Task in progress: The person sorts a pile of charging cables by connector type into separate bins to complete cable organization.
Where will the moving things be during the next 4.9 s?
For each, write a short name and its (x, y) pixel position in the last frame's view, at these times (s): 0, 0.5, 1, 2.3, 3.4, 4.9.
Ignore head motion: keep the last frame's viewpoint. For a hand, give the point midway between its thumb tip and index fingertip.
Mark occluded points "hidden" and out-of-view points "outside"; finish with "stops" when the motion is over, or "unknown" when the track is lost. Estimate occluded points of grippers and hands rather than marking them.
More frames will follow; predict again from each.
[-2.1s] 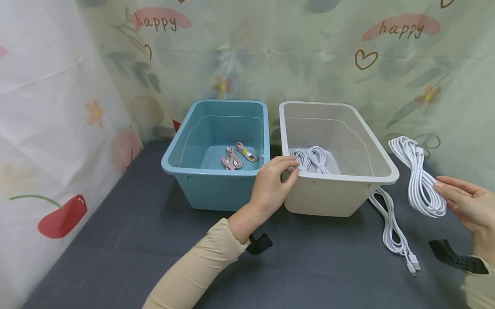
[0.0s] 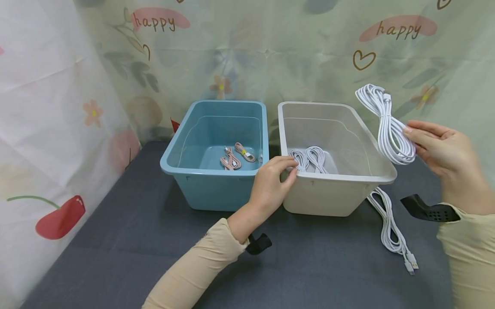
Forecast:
thick coiled white cable: (387, 124) (371, 118) (355, 116) (301, 157) stops
right hand: (398, 129) (382, 122) (365, 118) (330, 120) (363, 133) unknown

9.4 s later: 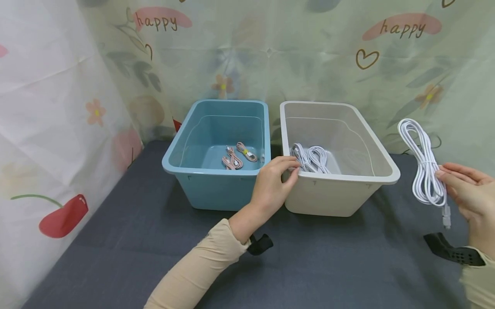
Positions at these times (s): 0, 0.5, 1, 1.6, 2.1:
coiled white USB cable: hidden hidden (416, 118) (385, 102) (363, 96)

